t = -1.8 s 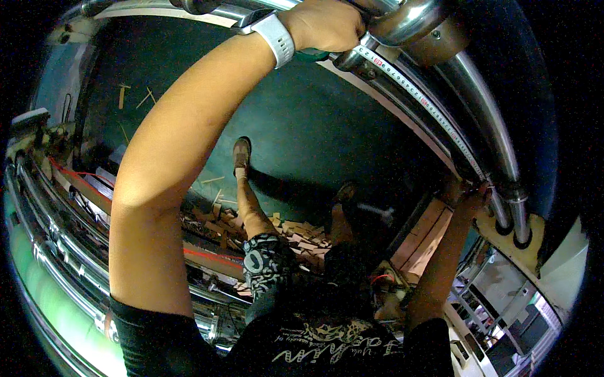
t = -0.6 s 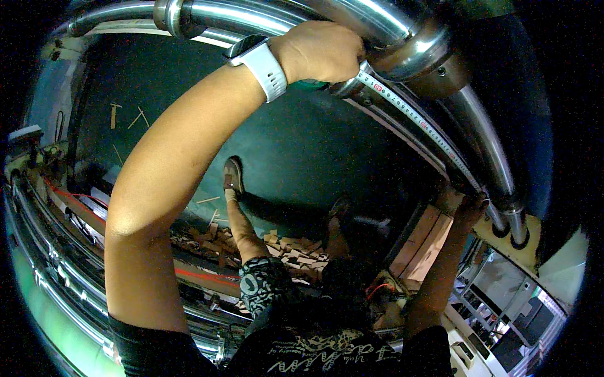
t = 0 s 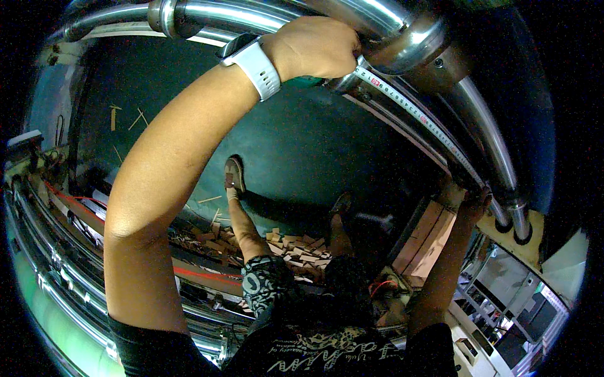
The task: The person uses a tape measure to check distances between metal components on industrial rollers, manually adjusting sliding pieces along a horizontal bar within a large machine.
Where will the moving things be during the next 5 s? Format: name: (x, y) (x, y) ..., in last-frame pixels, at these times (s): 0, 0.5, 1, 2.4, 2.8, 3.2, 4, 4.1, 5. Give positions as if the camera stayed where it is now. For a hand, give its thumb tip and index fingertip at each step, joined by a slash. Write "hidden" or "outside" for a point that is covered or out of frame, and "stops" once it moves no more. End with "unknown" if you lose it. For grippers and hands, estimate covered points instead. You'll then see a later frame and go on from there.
green tape measure: (304, 80) (303, 80) (306, 84) (311, 90) (310, 91) (241, 179) (214, 208) (216, 203) (218, 245)
small metal hex key: (487, 190) (486, 188) (487, 194) (486, 204) (482, 200) (445, 201) (454, 183) (453, 183) (430, 164)
small steel shaft collar: (345, 81) (351, 82) (373, 74) (378, 71) (360, 68) stops
left hand: (342, 57)/(338, 57) (339, 59)/(335, 58) (345, 65)/(343, 60) (341, 70)/(344, 68) (335, 73)/(336, 67) (259, 177)/(250, 171) (236, 197)/(229, 192) (238, 191)/(230, 186) (236, 225)/(226, 220)
right hand: (478, 191)/(489, 189) (474, 190)/(484, 186) (483, 191)/(482, 187) (483, 206)/(481, 203) (479, 201)/(476, 193) (443, 207)/(440, 204) (457, 194)/(458, 191) (457, 191)/(459, 188) (430, 165)/(421, 160)

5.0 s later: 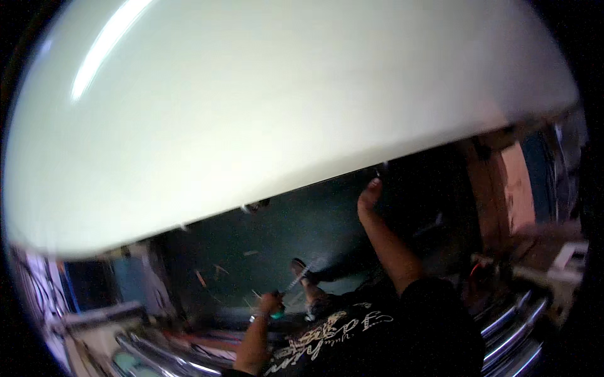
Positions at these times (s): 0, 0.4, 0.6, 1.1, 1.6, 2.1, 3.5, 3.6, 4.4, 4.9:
green tape measure: (277, 311) (274, 301) (268, 310) (209, 297) (188, 309) (165, 271) (141, 245) (142, 246) (152, 226) (156, 224)
small metal hex key: (378, 173) (375, 168) (378, 166) (302, 203) (176, 214) (238, 199) (226, 226) (228, 222) (255, 187) (247, 192)
left hand: (282, 295)/(277, 295) (271, 287)/(270, 287) (264, 297)/(265, 297) (210, 285)/(209, 286) (188, 294)/(188, 296) (168, 267)/(170, 264) (141, 240)/(143, 240) (142, 238)/(143, 238) (156, 213)/(157, 210) (152, 211)/(153, 205)
right hand: (375, 177)/(373, 177) (368, 175)/(367, 174) (377, 170)/(374, 169) (307, 211)/(309, 214) (178, 219)/(184, 216) (238, 199)/(240, 199) (219, 223)/(221, 219) (220, 219)/(223, 216) (248, 186)/(251, 184) (242, 186)/(244, 190)

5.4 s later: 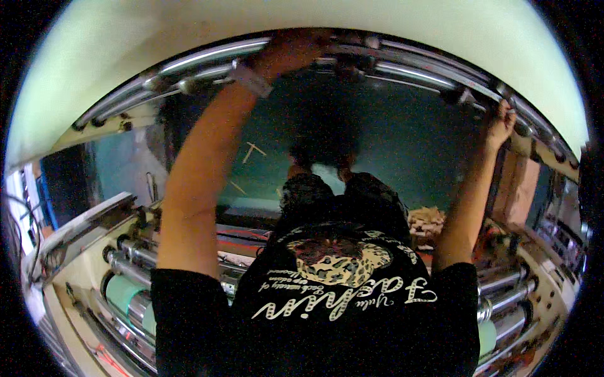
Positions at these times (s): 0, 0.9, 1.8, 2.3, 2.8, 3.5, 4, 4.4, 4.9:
green tape measure: (297, 64) (156, 173) (143, 173) (147, 176) (144, 182) (152, 196) (160, 185) (149, 151) (173, 96)
small metal hex key: (511, 110) (197, 97) (180, 85) (182, 84) (185, 86) (189, 91) (207, 68) (337, 55) (415, 64)
left hand: (332, 45)/(331, 35) (165, 158)/(164, 156) (150, 159)/(149, 158) (152, 161)/(152, 159) (149, 166)/(149, 165) (153, 182)/(152, 183) (162, 169)/(162, 168) (157, 134)/(157, 133) (187, 82)/(185, 83)
right hand: (503, 101)/(503, 106) (198, 103)/(199, 100) (178, 90)/(177, 91) (184, 86)/(182, 95) (181, 89)/(187, 99) (193, 82)/(195, 94) (202, 74)/(214, 67) (321, 57)/(323, 64) (402, 60)/(402, 69)

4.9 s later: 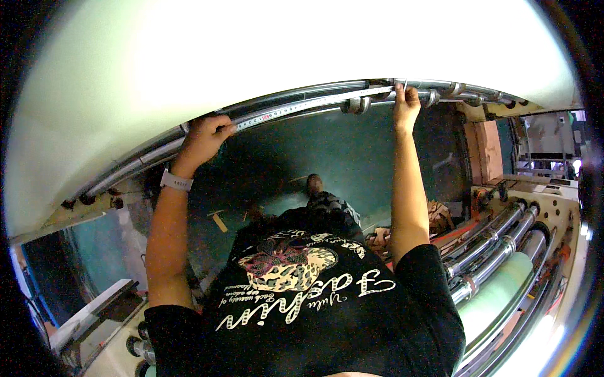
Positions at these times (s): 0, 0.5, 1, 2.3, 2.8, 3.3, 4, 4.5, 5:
green tape measure: (212, 146) (197, 150) (169, 154) (190, 143) (190, 138) (200, 130) stops
small metal hex key: (406, 86) (409, 77) (414, 73) (416, 77) stops
large steel shaft collar: (190, 128) (190, 128) (190, 128) (196, 123) (197, 122) (208, 114) stops
left hand: (233, 128)/(228, 130) (217, 129)/(211, 131) (179, 134)/(178, 132) (205, 133)/(190, 103) (205, 126)/(192, 94) (215, 123)/(202, 83) (218, 126)/(204, 88) stops
right hand: (398, 85)/(397, 91) (399, 77)/(398, 79) (407, 74)/(404, 77) (407, 75)/(406, 81) (409, 77)/(407, 81) stops

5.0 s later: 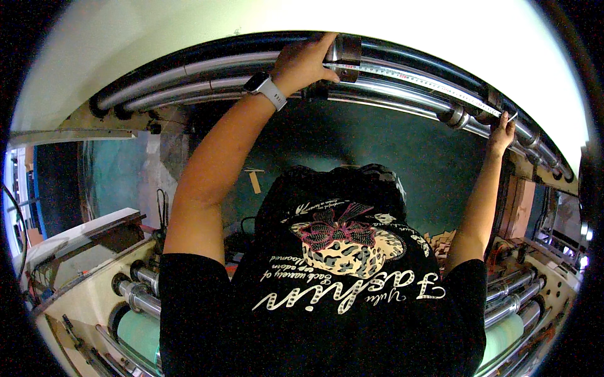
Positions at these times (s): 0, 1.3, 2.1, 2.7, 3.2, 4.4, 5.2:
green tape measure: (304, 79) (282, 82) (272, 81) (280, 83) stops
left hand: (335, 77)/(335, 32) (317, 62)/(317, 62) (308, 64)/(306, 66) (318, 63)/(316, 63) stops

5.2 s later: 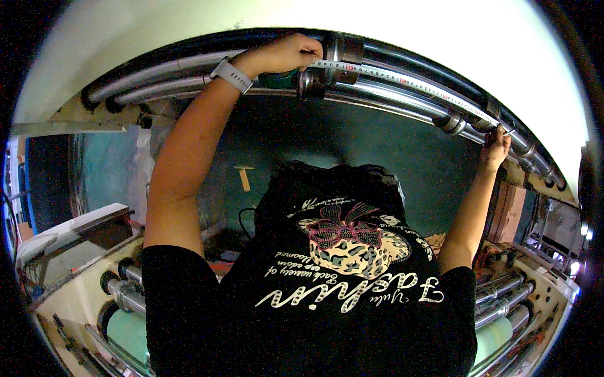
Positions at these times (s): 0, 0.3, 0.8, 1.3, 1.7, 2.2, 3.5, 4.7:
green tape measure: (278, 78) (277, 78) (279, 72) (266, 80) (250, 137) (295, 176) (290, 197) (256, 195)
small metal hex key: (509, 132) (510, 133) (510, 134) (505, 142) (480, 143) (470, 137) (479, 133) (478, 126)
left hand: (316, 62)/(317, 63) (317, 61)/(316, 62) (319, 59)/(318, 61) (308, 62)/(306, 65) (274, 133)/(271, 131) (314, 165)/(307, 166) (305, 182)/(301, 182) (276, 177)/(272, 175)
right hand: (501, 126)/(499, 132) (501, 126)/(499, 132) (505, 125)/(502, 129) (497, 121)/(494, 124) (480, 146)/(478, 143) (473, 141)/(475, 139) (478, 136)/(486, 126) (476, 131)/(482, 128)

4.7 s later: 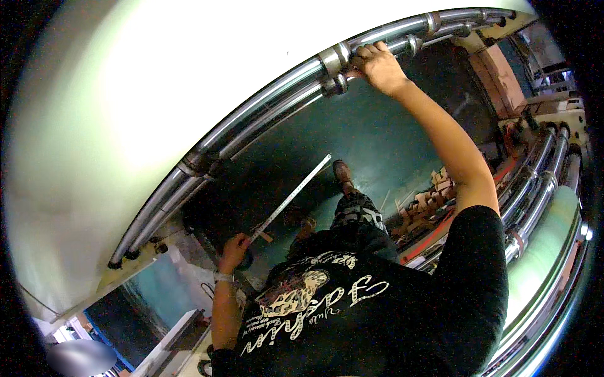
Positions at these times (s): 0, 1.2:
green tape measure: (243, 258) (231, 282)
small metal hex key: (351, 66) (224, 155)
left hand: (246, 238)/(246, 237) (231, 267)/(231, 266)
right hand: (352, 73)/(357, 63) (239, 154)/(238, 150)

